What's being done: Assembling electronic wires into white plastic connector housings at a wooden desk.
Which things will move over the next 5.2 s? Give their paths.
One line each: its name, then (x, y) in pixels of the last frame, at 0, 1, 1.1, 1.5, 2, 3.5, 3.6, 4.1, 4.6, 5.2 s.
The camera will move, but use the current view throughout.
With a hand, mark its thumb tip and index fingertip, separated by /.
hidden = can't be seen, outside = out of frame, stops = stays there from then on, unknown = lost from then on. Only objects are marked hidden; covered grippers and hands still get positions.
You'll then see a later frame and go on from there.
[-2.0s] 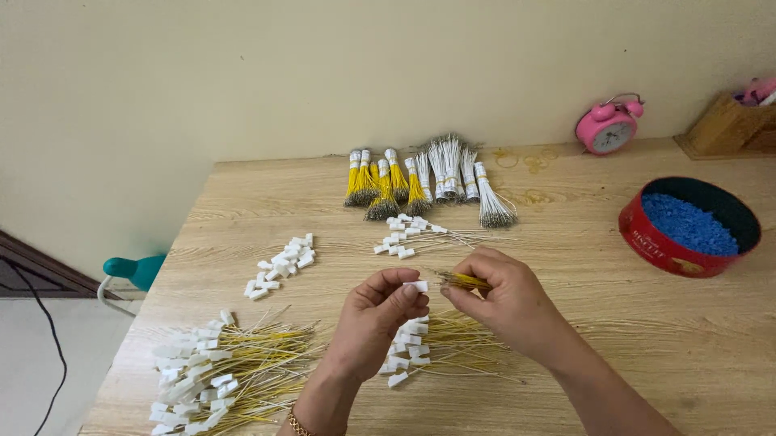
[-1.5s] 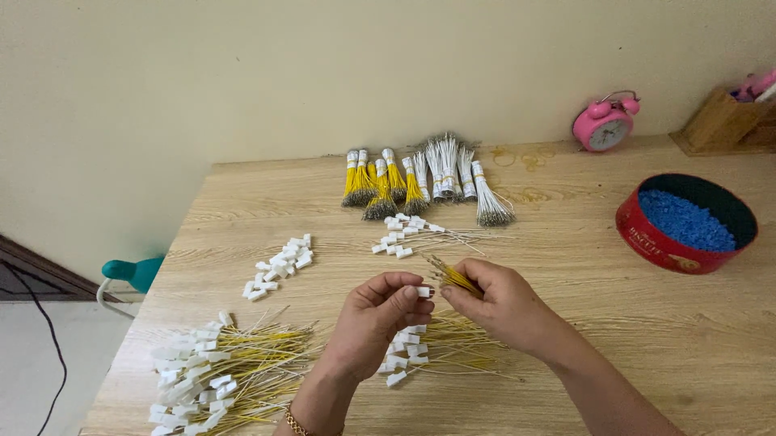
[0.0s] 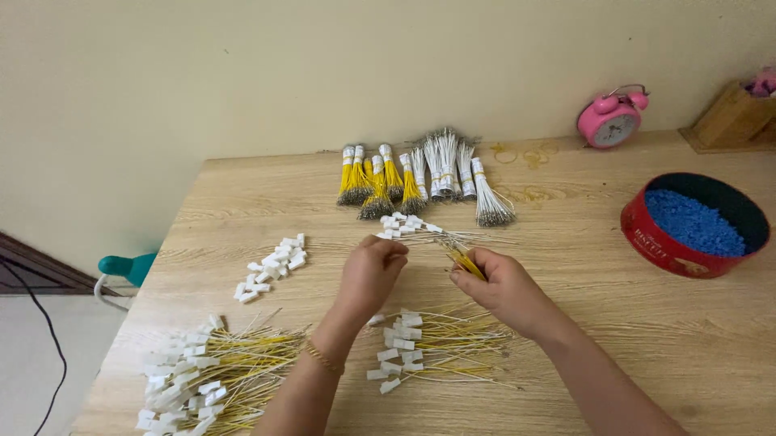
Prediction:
small bunch of yellow wires: (466, 263) (439, 266) (444, 276) (450, 275) (440, 282) (471, 245) (470, 245) (440, 265) (447, 273) (452, 277)
white connector with wire: (398, 251) (407, 290) (408, 289) (405, 287) (413, 291) (427, 306) (427, 306) hidden hidden hidden
white connector with wire: hidden hidden hidden hidden (385, 245) hidden (388, 249) (425, 281) (417, 279) (414, 285)
left hand: (404, 259)/(404, 252) (409, 289)/(414, 287) (409, 290)/(414, 287) (404, 291)/(407, 274) (411, 291)/(413, 273) (394, 251)/(389, 247) (394, 256)/(389, 253) (429, 282)/(430, 278) (419, 280)/(421, 280) (405, 282)/(409, 264)
right hand: (453, 275)/(453, 276) (433, 280)/(431, 278) (428, 293)/(427, 287) (437, 290)/(437, 280) (431, 297)/(431, 287) (476, 257)/(474, 267) (472, 256)/(470, 263) (442, 277)/(440, 283) (440, 286)/(441, 285) (437, 291)/(444, 287)

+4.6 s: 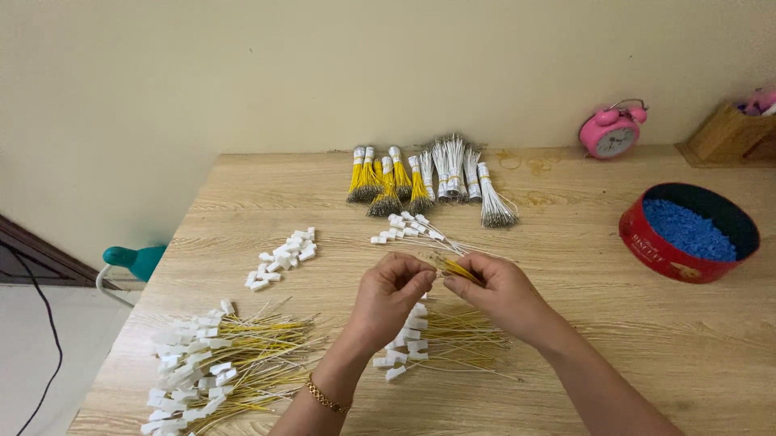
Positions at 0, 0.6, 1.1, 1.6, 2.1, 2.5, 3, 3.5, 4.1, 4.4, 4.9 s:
small bunch of yellow wires: (456, 269) (462, 272) (464, 273) (458, 267) (454, 269) (509, 228) (498, 245) (457, 269) (462, 272) (454, 275) (445, 279)
white connector with wire: (427, 274) (425, 278) (427, 280) (426, 278) (423, 290) (421, 278) stops
white connector with wire: hidden hidden hidden hidden hidden hidden (428, 235) (423, 274) (419, 282) (416, 284) (422, 288)
left hand: (429, 275)/(430, 275) (416, 276)/(420, 259) (422, 281)/(422, 262) (422, 279)/(424, 262) (422, 290)/(424, 273) (420, 249)/(422, 239) (432, 241)/(433, 232) (426, 277)/(432, 274) (408, 282)/(417, 279) (400, 276)/(414, 276) (407, 282)/(418, 280)
right hand: (449, 282)/(449, 281) (448, 284)/(453, 281) (449, 285)/(458, 284) (450, 280)/(454, 280) (454, 282)/(443, 286) (503, 234)/(493, 240) (479, 257)/(476, 258) (442, 282)/(443, 282) (442, 286)/(443, 287) stops

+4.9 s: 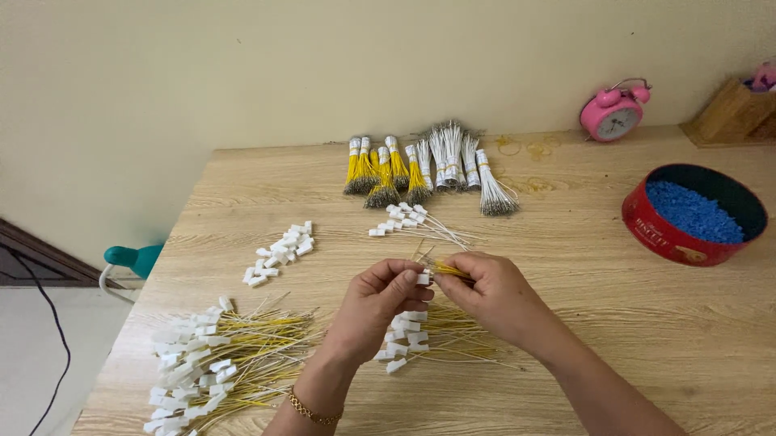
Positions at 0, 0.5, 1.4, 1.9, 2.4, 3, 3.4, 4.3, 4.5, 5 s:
small bunch of yellow wires: (446, 269) (445, 269) (481, 226) (456, 251) (456, 261) (454, 265) (454, 262) (453, 267) (453, 269) (446, 269)
white connector with wire: (376, 233) (376, 233) (377, 233) (381, 255) (411, 272) (418, 275) stops
left hand: (408, 273)/(420, 271) (415, 276)/(424, 273) (380, 237)/(370, 221) (385, 259)/(385, 249) (402, 274)/(413, 261) (407, 275)/(419, 265) (412, 278)/(424, 268) (410, 275)/(421, 269) stops
right hand: (440, 280)/(439, 279) (439, 281)/(445, 288) (476, 235)/(466, 232) (439, 262)/(437, 267) (438, 274)/(439, 273) (444, 273)/(448, 270) (445, 270)/(449, 267) (442, 278)/(440, 271) (443, 279)/(442, 271) (435, 280)/(437, 276)

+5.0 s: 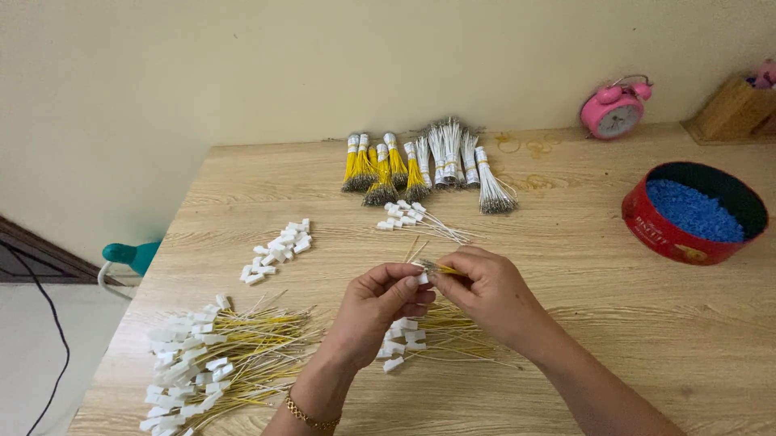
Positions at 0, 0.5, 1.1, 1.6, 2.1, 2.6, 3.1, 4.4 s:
small bunch of yellow wires: (445, 269) (443, 269) (447, 272) (447, 278) (447, 281) (489, 232) (476, 244) (449, 272)
white connector with wire: (384, 225) (384, 225) (384, 225) (384, 225) (384, 225) (387, 227) (378, 237) (418, 276)
left hand: (410, 279)/(420, 273) (409, 280)/(419, 274) (413, 280)/(423, 275) (414, 284)/(422, 280) (416, 286)/(423, 282) (388, 245)/(385, 225) (382, 241)/(383, 234) (416, 273)/(422, 278)
right hand: (434, 279)/(436, 276) (437, 281)/(442, 280) (438, 284)/(439, 288) (437, 289)/(443, 286) (434, 287)/(437, 288) (484, 241)/(468, 228) (459, 255)/(453, 254) (439, 282)/(435, 268)

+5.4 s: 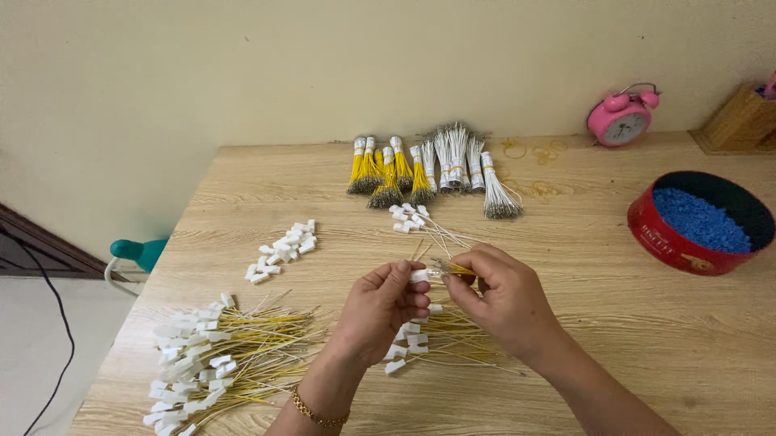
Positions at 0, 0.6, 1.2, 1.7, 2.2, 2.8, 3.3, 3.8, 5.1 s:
small bunch of yellow wires: (458, 270) (459, 275) (447, 279) (485, 230) (476, 246) (465, 260) (460, 270) (459, 271) (470, 252)
white connector with wire: (420, 276) (424, 281) (427, 284) (440, 305) stops
white connector with wire: (400, 226) (400, 226) (400, 226) (402, 231) (396, 247) (417, 271) (419, 277) (421, 279) (422, 292)
left hand: (401, 263)/(421, 269) (404, 263)/(425, 273) (412, 267)/(425, 279) (405, 235)/(400, 223) (404, 256)/(403, 245) (404, 271)/(411, 260) (401, 271)/(413, 267) (401, 272)/(416, 268) (421, 285)/(425, 284)
right hand: (448, 283)/(449, 272) (450, 285)/(447, 281) (442, 286)/(442, 282) (482, 242)/(467, 231) (461, 260)/(460, 262) (445, 274)/(443, 271) (446, 281)/(450, 272) (446, 282)/(450, 273) (463, 258)/(457, 259)

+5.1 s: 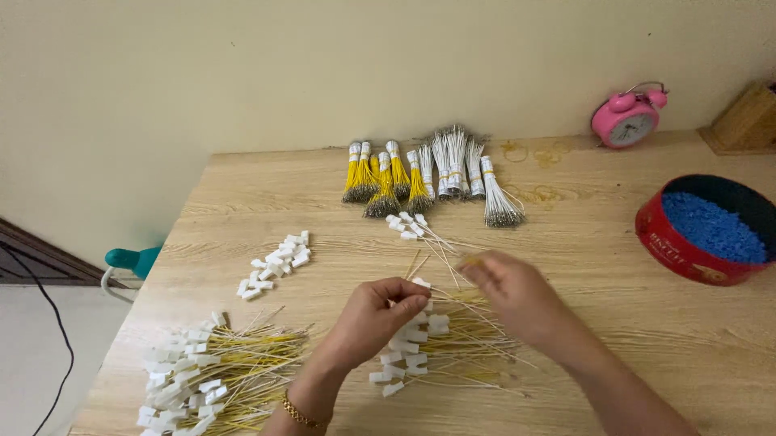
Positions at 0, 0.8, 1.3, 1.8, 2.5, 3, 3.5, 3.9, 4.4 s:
small bunch of yellow wires: (473, 262) (481, 247) (459, 261) (458, 264) (468, 275) (456, 275) (456, 279) (454, 281) (508, 234)
white connector with wire: hidden (401, 236) (424, 258) (420, 269) (423, 273) (424, 279) (426, 283) (430, 285) (406, 296)
left hand: (421, 296)/(426, 295) (403, 241)/(401, 238) (424, 268)/(427, 261) (416, 270)/(421, 261) (413, 274)/(412, 258) (412, 276)/(414, 257) (414, 279)/(416, 262) (418, 283)/(420, 267) (420, 299)/(417, 276)
right hand: (466, 269)/(459, 269) (474, 258)/(470, 258) (446, 273)/(446, 273) (442, 277)/(439, 278) (457, 282)/(459, 269) (443, 284)/(448, 283) (448, 288)/(456, 281) (445, 291)/(452, 288) (511, 239)/(491, 239)

